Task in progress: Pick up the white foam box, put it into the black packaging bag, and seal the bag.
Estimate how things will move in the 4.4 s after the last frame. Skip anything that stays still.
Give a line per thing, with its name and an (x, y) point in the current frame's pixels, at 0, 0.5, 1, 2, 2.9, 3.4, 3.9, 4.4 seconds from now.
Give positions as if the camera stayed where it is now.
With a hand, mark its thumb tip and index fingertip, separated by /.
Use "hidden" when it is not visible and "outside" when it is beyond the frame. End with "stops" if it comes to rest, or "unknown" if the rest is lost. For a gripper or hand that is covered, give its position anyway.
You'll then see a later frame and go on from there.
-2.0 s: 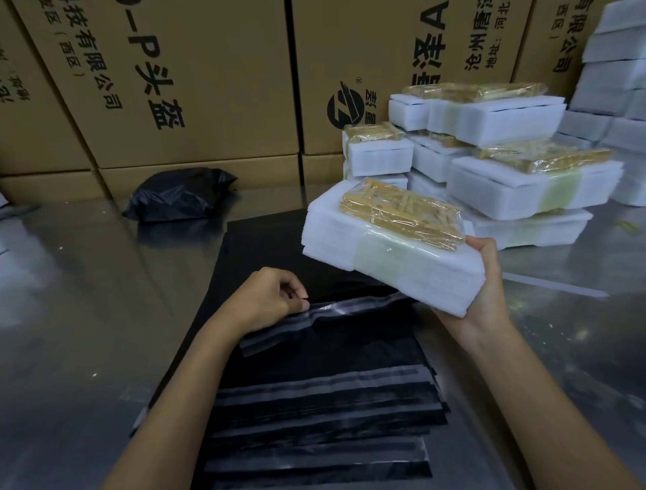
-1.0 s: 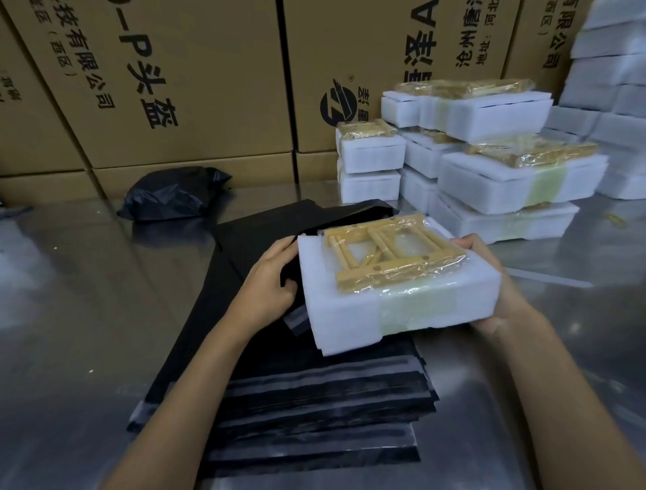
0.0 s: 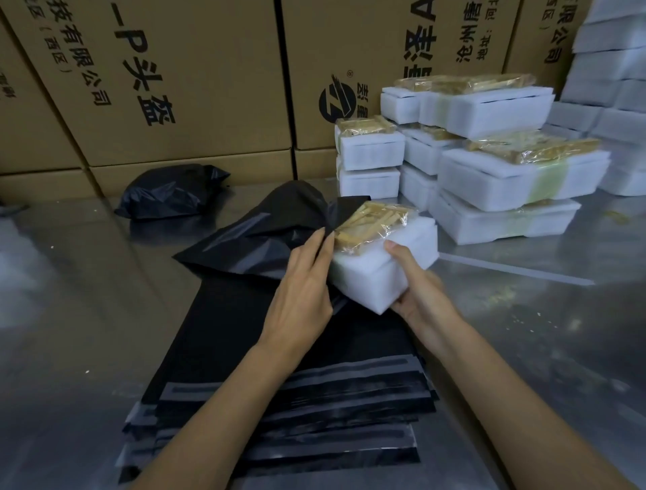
white foam box with wooden rack: (382, 255) (374, 250) (378, 259) (356, 250) hidden hidden hidden hidden
black plastic mailer bag: (268, 234) (253, 232) (283, 222) (309, 220) (313, 224) (315, 225) (313, 228) (309, 219)
left hand: (315, 283)/(324, 232) (357, 179)/(353, 175) (387, 193)/(394, 198) (296, 271)/(292, 258) (265, 268)/(273, 241) (261, 275)/(269, 248) (252, 271)/(262, 240) (229, 264)/(250, 227)
right hand: (383, 245)/(383, 242) (374, 252)/(387, 233) (375, 250)/(376, 254) (345, 234)/(348, 245) (337, 254)/(339, 261) (326, 256)/(335, 252) (320, 262)/(324, 255) (339, 238)/(343, 243)

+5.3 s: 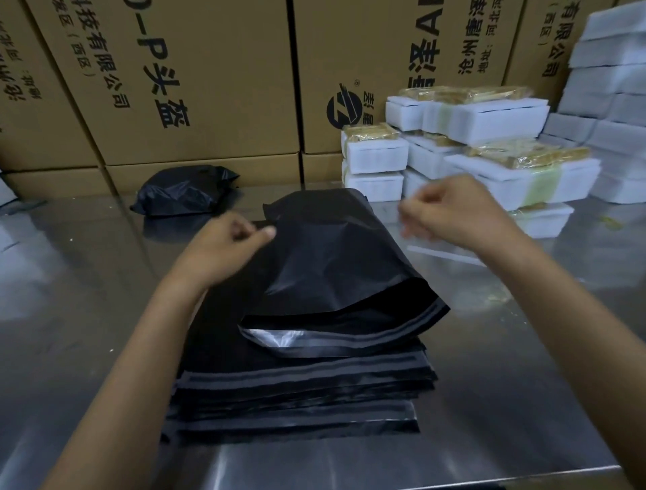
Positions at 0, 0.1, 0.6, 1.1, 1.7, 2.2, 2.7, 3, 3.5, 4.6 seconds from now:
black plastic mailer bag: (338, 268) (338, 268) (332, 243) (333, 236) (331, 276) (331, 235) (328, 243) (331, 243) (345, 262) (352, 257)
left hand: (281, 228)/(262, 234) (314, 196)/(281, 180) (332, 261)/(298, 233) (324, 255)/(295, 219) (235, 350)/(267, 288) (252, 217)/(263, 236) (277, 236)/(275, 249) (272, 236)/(273, 249) (272, 251)/(273, 249) (269, 230)/(255, 216)
right hand: (399, 204)/(402, 223) (345, 186)/(365, 171) (334, 260)/(366, 231) (350, 252)/(368, 224) (438, 321)/(404, 282) (408, 216)/(397, 224) (377, 240)/(374, 243) (383, 236)/(387, 247) (413, 225)/(417, 213) (268, 221)/(266, 221)

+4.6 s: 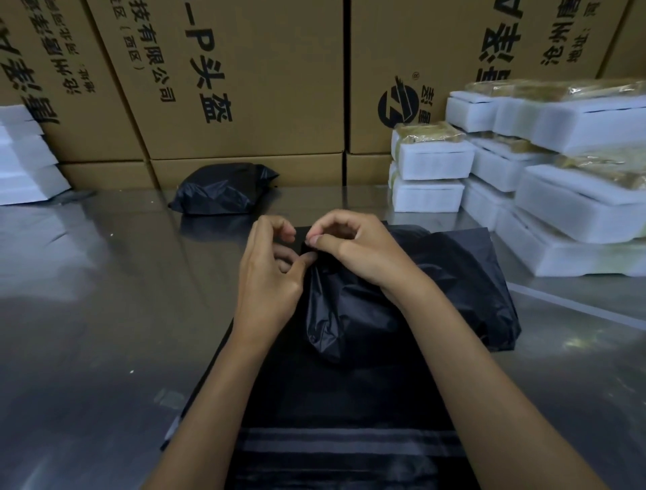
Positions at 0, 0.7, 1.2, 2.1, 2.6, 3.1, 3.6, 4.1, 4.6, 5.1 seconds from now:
black plastic mailer bag: (409, 291) (400, 294) (423, 287) (411, 290) (393, 297) (388, 273) (348, 271) (365, 227) (339, 212) (236, 157)
translucent adhesive liner strip: hidden (393, 213) (465, 243) (622, 311) stops
left hand: (311, 251)/(296, 235) (324, 283)/(320, 289) (402, 265)/(417, 258) (469, 262)/(468, 253) (389, 232)/(332, 228) (376, 227)/(347, 209) (316, 226)/(309, 230) (284, 216)/(326, 220) (325, 229)/(326, 224) (232, 140)/(226, 154)
right hand: (311, 239)/(308, 241) (414, 183)/(409, 186) (524, 199)/(520, 206) (577, 272)/(579, 264) (400, 229)/(422, 209) (414, 242)/(412, 220) (391, 263)/(385, 262) (404, 240)/(392, 235) (372, 249)/(375, 224) (395, 258)/(395, 247)

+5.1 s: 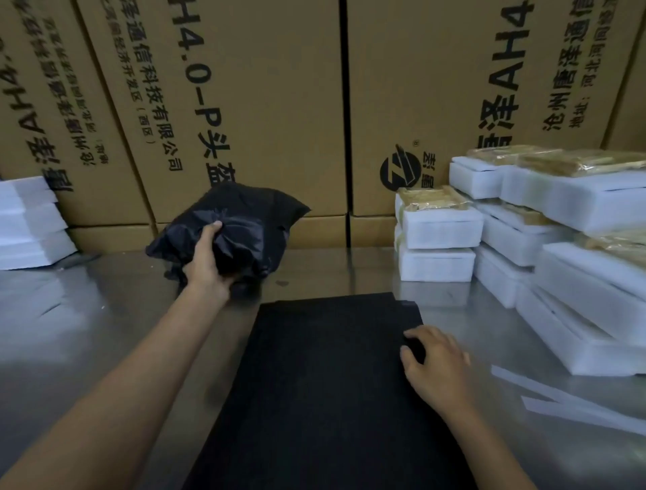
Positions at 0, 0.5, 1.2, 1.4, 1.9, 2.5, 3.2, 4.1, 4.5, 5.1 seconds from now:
white foam box with wooden rack: (438, 219) (438, 219) (438, 219) (438, 219) (442, 219) (439, 285) (465, 339) (471, 360) (484, 368) (478, 364)
black plastic mailer bag: (328, 399) (328, 399) (328, 399) (328, 399) (328, 399) (328, 399) (350, 373) (337, 344) (337, 343) (342, 341)
left hand: (225, 220)/(221, 230) (243, 221)/(204, 243) (383, 302)/(379, 280) (415, 271)/(396, 242) (432, 211)/(420, 233) (451, 320)/(419, 325) (394, 460)/(371, 390) (368, 441)/(357, 408) (357, 442)/(349, 412) (343, 417)/(343, 401)
right hand: (402, 345)/(402, 330) (405, 338)/(400, 329) (408, 339)/(402, 329) (412, 337)/(404, 327) (424, 332)/(415, 324) (489, 300)/(462, 296) (556, 391)/(510, 367) (556, 377)/(520, 357) (568, 387)/(529, 367) (570, 387)/(529, 368)

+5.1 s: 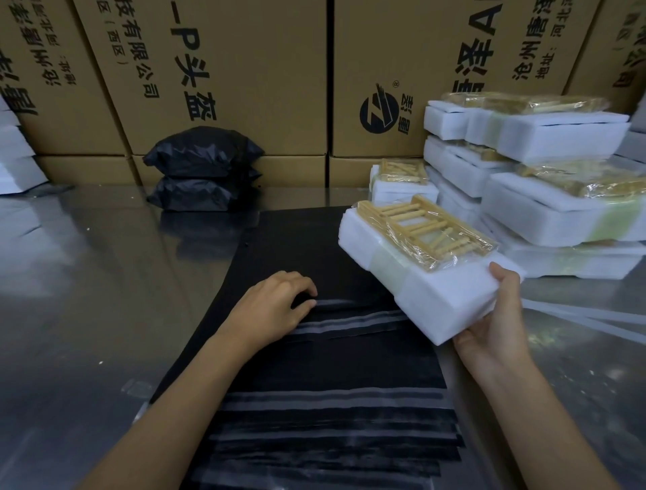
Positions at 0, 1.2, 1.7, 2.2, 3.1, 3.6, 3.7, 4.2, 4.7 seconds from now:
white foam box with wooden rack: (426, 263) hidden hidden (395, 307) (411, 284) (419, 294) (420, 296) (420, 301) (402, 282)
black plastic mailer bag: (318, 268) (311, 261) (306, 231) (320, 230) (311, 238) (299, 247) (303, 246) (327, 249) (371, 239)
left hand: (316, 300)/(317, 291) (267, 283)/(294, 281) (290, 277)/(303, 234) (330, 286)/(316, 222) (326, 275)/(337, 257) (407, 223)/(405, 233) (406, 224)/(413, 231) (420, 217)/(414, 193) (333, 254)/(334, 259)

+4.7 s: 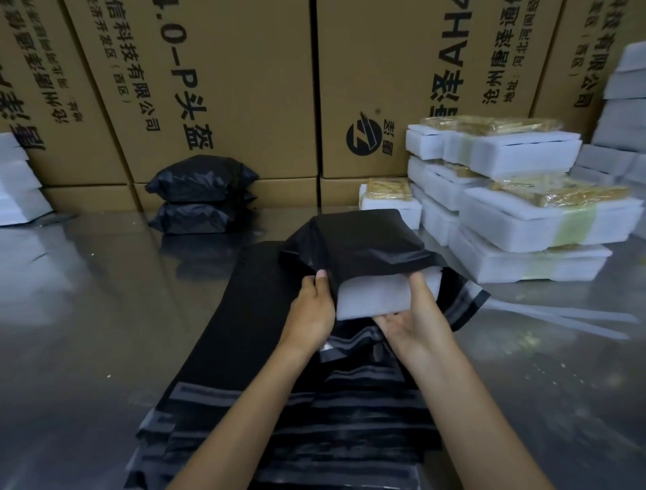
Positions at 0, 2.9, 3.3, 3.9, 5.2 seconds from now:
black plastic mailer bag: (358, 253) (330, 293) (335, 305) (335, 329) (335, 329)
left hand: (321, 266)/(324, 271) (252, 301)/(254, 300) (251, 309)/(250, 309) (331, 249)/(307, 234) (219, 372)/(267, 343)

